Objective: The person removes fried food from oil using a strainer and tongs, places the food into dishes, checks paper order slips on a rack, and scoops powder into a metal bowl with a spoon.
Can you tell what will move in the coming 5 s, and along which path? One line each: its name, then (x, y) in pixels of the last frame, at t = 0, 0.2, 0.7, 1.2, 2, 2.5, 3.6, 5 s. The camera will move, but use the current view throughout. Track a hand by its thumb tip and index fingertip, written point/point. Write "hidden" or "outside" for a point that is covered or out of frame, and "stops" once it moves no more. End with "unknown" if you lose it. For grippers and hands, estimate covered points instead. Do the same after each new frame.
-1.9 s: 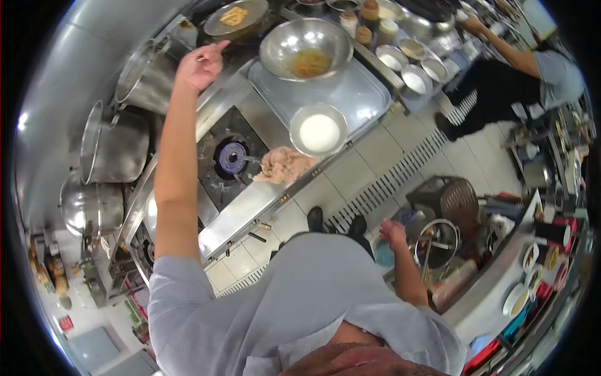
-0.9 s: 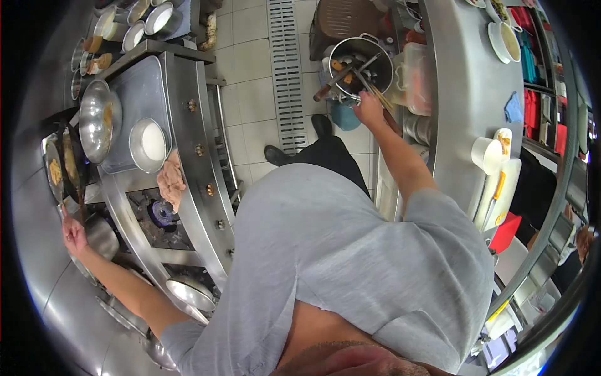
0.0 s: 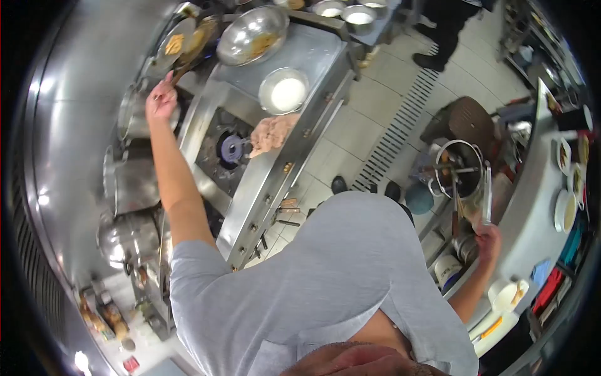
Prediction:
wire mesh strainer with metal handle: (176, 44) (181, 42) (203, 31) (332, 51) (423, 115) (409, 117) (450, 138) (446, 145)
metal tongs: (487, 196) (458, 210) (532, 243) (530, 263) (498, 219) (465, 167) (511, 214) (475, 139)
white square dish: (518, 293) (518, 293) (518, 293) (522, 298) (518, 238) stops
pile of golden fried food pieces: (175, 43) (179, 44) (202, 28) (334, 44) (426, 105) (410, 108) (455, 129) (451, 140)
left hand: (161, 83)/(170, 73) (165, 83)/(174, 72) (171, 96)/(182, 80) (260, 168)/(278, 150) (344, 205)/(353, 196) (340, 211)/(348, 204) (358, 204)/(367, 201) (353, 218)/(362, 215)
right hand: (487, 228)/(485, 224) (445, 228)/(442, 221) (523, 263)/(523, 263) (525, 280)/(525, 280) (504, 241)/(504, 241) (473, 190)/(474, 190) (510, 235)/(507, 235) (484, 155)/(490, 151)

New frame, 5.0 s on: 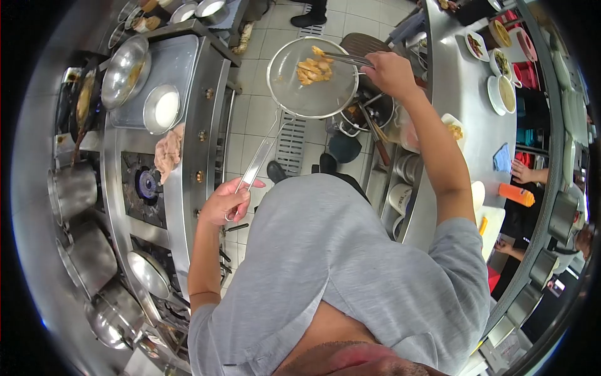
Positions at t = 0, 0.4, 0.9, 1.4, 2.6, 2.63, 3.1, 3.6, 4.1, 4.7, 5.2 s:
wire mesh strainer with metal handle: (313, 78) (359, 77) (370, 81) (365, 82) (337, 75) (338, 76) (343, 71) (344, 73) (347, 83) (345, 76) (352, 81)
metal tongs: (347, 59) (416, 74) (456, 154) (462, 157) (377, 67) (379, 68) (474, 160) (466, 161) (367, 72) (476, 153) (464, 149)
pile of golden fried food pieces: (315, 70) (361, 71) (372, 75) (366, 74) (335, 71) (336, 71) (340, 66) (342, 68) (347, 80) (344, 73) (353, 78)
left hand: (248, 193)/(260, 186) (270, 173)/(281, 170) (278, 173)/(289, 168) (276, 179)/(288, 175) (258, 184)/(269, 178) (258, 184)/(270, 177) (260, 174)/(272, 167) (263, 173)/(274, 168) (262, 189)/(275, 185) (259, 178)/(271, 170) (265, 176)/(278, 173)
right hand: (364, 69)/(371, 63) (431, 92)/(435, 89) (463, 168)/(462, 172) (462, 168)/(467, 174) (387, 80)/(392, 78) (393, 82)/(398, 79) (473, 174)/(475, 178) (468, 177)/(470, 179) (381, 83)/(384, 75) (478, 168)/(480, 170) (465, 166)/(469, 165)

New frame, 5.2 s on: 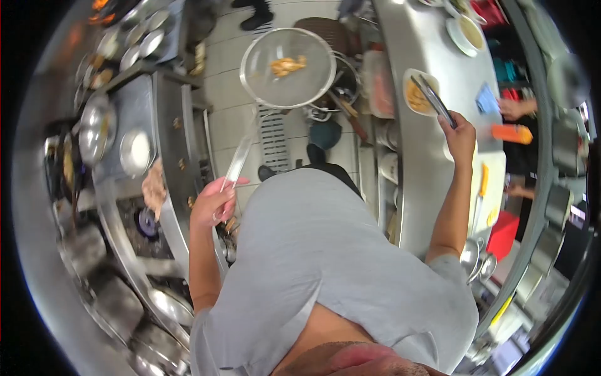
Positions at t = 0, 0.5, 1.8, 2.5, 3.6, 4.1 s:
wire mesh strainer with metal handle: (288, 69) (278, 75) (317, 57) (312, 60) (314, 62) (291, 61)
metal tongs: (435, 101) (311, 69) (453, 108) (427, 96) (338, 72) (446, 103)
pile of golden fried food pieces: (288, 66) (278, 71) (301, 56) (303, 61) (309, 56) (422, 94)
left hand: (231, 188)/(244, 181) (230, 200)/(243, 193) (244, 174)/(256, 166) (245, 179)/(257, 172) (246, 186)/(259, 180) (234, 182)/(245, 173)
right hand: (441, 117)/(446, 115) (327, 74)/(333, 68) (460, 124)/(463, 123) (434, 110)/(443, 115) (351, 85)/(356, 80) (452, 116)/(456, 116)

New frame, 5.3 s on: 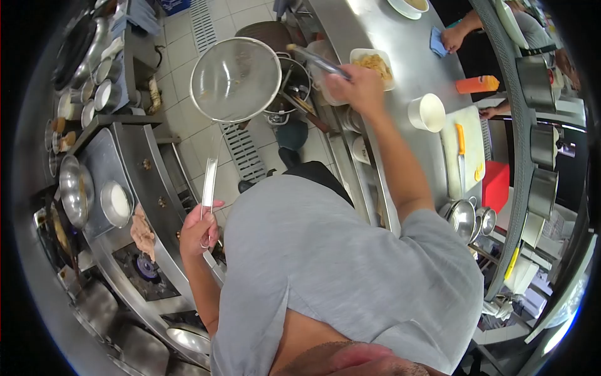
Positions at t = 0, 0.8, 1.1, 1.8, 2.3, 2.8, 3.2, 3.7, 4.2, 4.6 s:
wire mesh strainer with metal handle: (236, 80) (227, 78) (221, 80) (165, 106) (120, 154) (49, 234) (40, 206) (66, 214) (66, 217) (64, 248)
metal tongs: (323, 64) (405, 97) (410, 98) (274, 95) (259, 114) hidden hidden hidden hidden hidden
left hand: (211, 215)/(220, 203) (202, 209)/(211, 198) (201, 212)/(208, 200) (189, 242)/(194, 228) (193, 275)/(197, 257) (127, 275)/(131, 265) (127, 261)/(135, 253) (151, 289)/(153, 280) (157, 300)/(160, 291) (168, 306)/(170, 297)
right hand: (335, 77)/(340, 71) (409, 114)/(416, 112) (413, 112)/(419, 112) (282, 113)/(284, 112) (273, 125)/(276, 120) (126, 265)/(129, 262) (92, 211)/(95, 214) (82, 168)/(85, 165) (78, 182)/(83, 182) (52, 237)/(53, 228)

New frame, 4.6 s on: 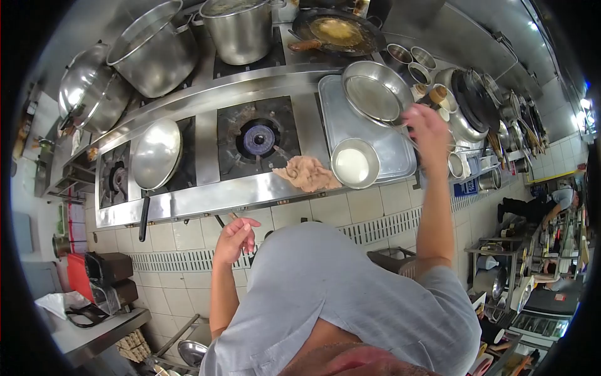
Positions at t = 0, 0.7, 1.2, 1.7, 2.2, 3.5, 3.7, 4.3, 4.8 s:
mesh skimmer with wooden handle: (335, 31) (335, 31) (348, 27) (379, 13) (380, 18) (363, 19) (373, 14) (357, 17) (342, 10)
left hand: (249, 224)/(257, 226) (228, 252)/(239, 252) (231, 241)/(241, 241) (235, 241)/(246, 241) (236, 246)/(246, 245) (229, 249)/(240, 247) (229, 247)/(239, 245) (232, 250)/(242, 248) (234, 252)/(244, 249)
right hand: (411, 111)/(411, 108) (324, 45)/(322, 46) (357, 57)/(358, 57) (392, 67)/(394, 68) (395, 65)/(396, 67) (389, 65)/(390, 66) (397, 64)/(399, 66) (383, 65)/(385, 65) (376, 61)/(379, 61)

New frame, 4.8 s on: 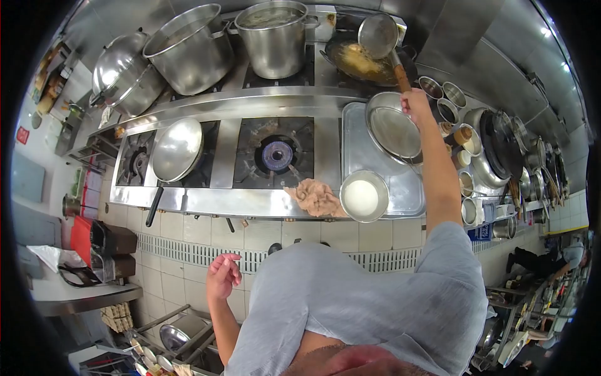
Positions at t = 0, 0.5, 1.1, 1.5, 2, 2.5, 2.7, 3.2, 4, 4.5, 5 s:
wire mesh strainer with metal handle: (393, 132) (393, 132) (393, 132) (393, 132) (393, 132) (393, 132) (393, 132) (393, 132) (393, 132) (393, 132) (411, 139)
mesh skimmer with wooden handle: (377, 36) (416, 43) (394, 57) (413, 43) (393, 62) (393, 50) (384, 55) (361, 53) (418, 115) (445, 111) (461, 106)
left hand: (226, 259)/(237, 258) (229, 252)/(239, 252) (227, 251)/(237, 253) (226, 250)/(236, 251) (223, 251)/(234, 251) (223, 250)/(234, 251) (223, 253)/(235, 253) (224, 256)/(236, 256) (244, 244)/(254, 245) (416, 206)/(413, 218) (416, 190)/(423, 195)
right hand: (401, 95)/(403, 95) (432, 105)/(434, 102) (414, 112)/(416, 115) (428, 106)/(429, 108) (416, 109)/(416, 112) (428, 115)/(429, 117) (431, 124)/(432, 125) (411, 113)/(409, 112) (441, 219)/(432, 207) (454, 223)/(450, 211) (469, 225)/(470, 212)

